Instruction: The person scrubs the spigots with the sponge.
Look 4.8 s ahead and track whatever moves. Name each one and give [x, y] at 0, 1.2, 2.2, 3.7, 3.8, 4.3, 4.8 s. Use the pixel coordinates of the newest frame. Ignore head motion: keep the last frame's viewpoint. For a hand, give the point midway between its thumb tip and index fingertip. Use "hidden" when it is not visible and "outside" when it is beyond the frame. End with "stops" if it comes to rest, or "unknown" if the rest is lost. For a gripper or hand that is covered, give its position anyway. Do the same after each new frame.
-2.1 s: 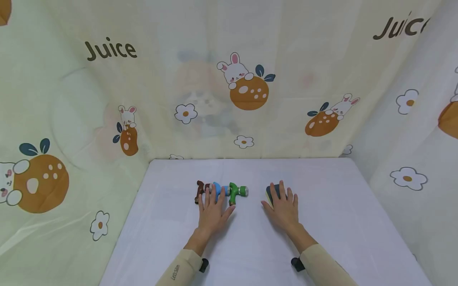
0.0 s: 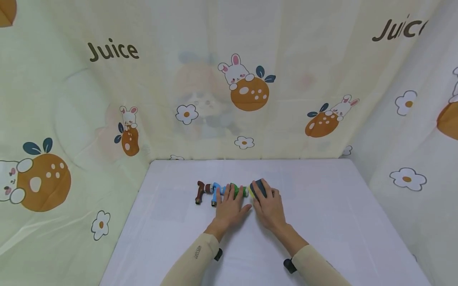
green spigot: [238, 191] [241, 199] [233, 191] [234, 191] [234, 191] [241, 198] [242, 198]
yellow sponge with dark scouring pad: [258, 190] [255, 190] [251, 191] [242, 191] [242, 191] [245, 186] [245, 185]
left hand: [253, 193] [253, 198] [238, 183] [241, 186] [242, 186] [246, 187] [248, 188]
right hand: [260, 188] [257, 188] [257, 185] [246, 185] [246, 185] [249, 181] [251, 179]

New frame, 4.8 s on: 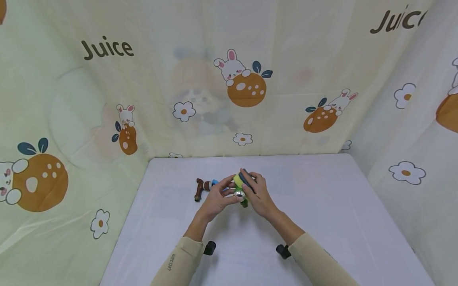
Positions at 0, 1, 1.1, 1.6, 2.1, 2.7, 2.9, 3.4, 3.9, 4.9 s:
green spigot: [240, 195] [243, 194] [241, 193] [230, 185] [230, 184] [231, 186] [232, 187] [235, 187] [236, 188] [226, 185]
left hand: [247, 185] [250, 187] [248, 186] [238, 183] [241, 182] [241, 183] [242, 183] [244, 184] [244, 185] [234, 181]
right hand: [249, 175] [257, 172] [259, 171] [247, 176] [245, 177] [244, 177] [245, 176] [247, 172] [247, 173] [248, 179]

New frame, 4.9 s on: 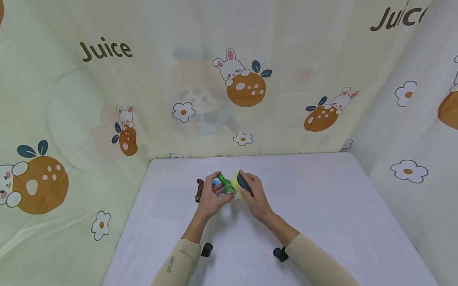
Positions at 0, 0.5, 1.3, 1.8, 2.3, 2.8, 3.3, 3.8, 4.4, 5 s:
green spigot: [227, 185] [225, 181] [232, 187] [235, 188] [233, 183] [223, 176] [221, 176] [223, 192] [224, 192] [227, 187]
yellow sponge with dark scouring pad: [242, 184] [237, 187] [242, 182] [248, 180] [250, 179] [244, 180] [232, 184] [233, 184] [236, 185] [241, 185]
left hand: [235, 181] [236, 181] [242, 182] [244, 184] [241, 181] [227, 171] [233, 177] [233, 179] [234, 181] [236, 181]
right hand: [248, 178] [244, 183] [247, 177] [252, 175] [258, 173] [252, 177] [238, 183] [239, 184] [240, 185] [244, 185]

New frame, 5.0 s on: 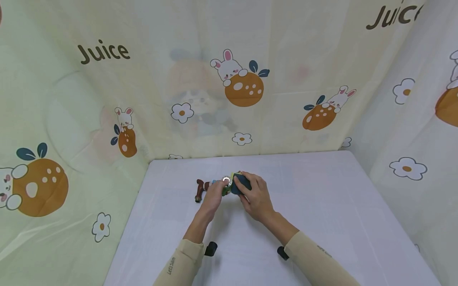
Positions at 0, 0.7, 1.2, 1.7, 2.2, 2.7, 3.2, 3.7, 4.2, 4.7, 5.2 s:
green spigot: [226, 187] [228, 190] [227, 190] [229, 190] [232, 187] [237, 187] [230, 186] [223, 183] stops
left hand: [235, 181] [237, 182] [236, 183] [237, 183] [241, 186] [244, 189] [237, 181] [232, 181] stops
right hand: [243, 185] [247, 185] [247, 183] [249, 177] [254, 173] [254, 174] [250, 176] [244, 181] [242, 183] stops

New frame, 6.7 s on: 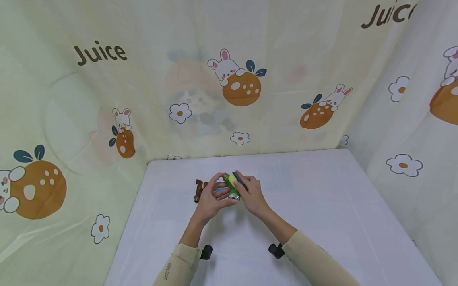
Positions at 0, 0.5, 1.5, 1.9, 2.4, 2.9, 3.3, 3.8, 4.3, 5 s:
green spigot: [231, 188] [233, 187] [233, 186] [228, 184] [223, 181] [223, 184] [225, 189] [228, 192] stops
yellow sponge with dark scouring pad: [239, 183] [242, 183] [248, 190] [248, 187] [242, 188] [237, 187] [239, 185] [241, 186] [245, 183] [250, 178]
left hand: [238, 185] [239, 185] [238, 184] [232, 182] [225, 175] [234, 181] [237, 183] stops
right hand: [243, 174] [246, 176] [252, 181] [254, 176] [250, 184] [243, 185] [244, 183] [245, 183] [249, 180] [254, 175]

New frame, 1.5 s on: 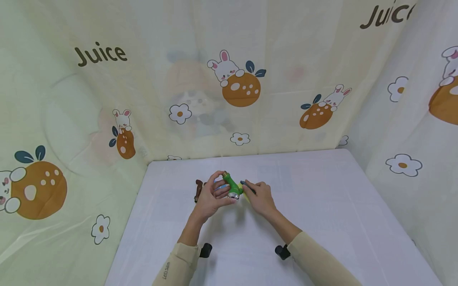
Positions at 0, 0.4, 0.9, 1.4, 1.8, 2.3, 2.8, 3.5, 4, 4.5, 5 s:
green spigot: [233, 187] [228, 184] [223, 181] [223, 184] [225, 189] [228, 192] [229, 191] [230, 191] [229, 187] stops
yellow sponge with dark scouring pad: [248, 190] [248, 187] [242, 188] [236, 188] [238, 185] [241, 186] [244, 183] [250, 178] [249, 179] [241, 187] [241, 188]
left hand: [238, 184] [232, 182] [225, 176] [234, 182] [236, 183] [237, 185] [236, 185] [240, 184] [235, 179] stops
right hand: [252, 181] [254, 176] [250, 184] [243, 186] [244, 183] [245, 183] [249, 181] [254, 175] [254, 175] [247, 184] [246, 184]

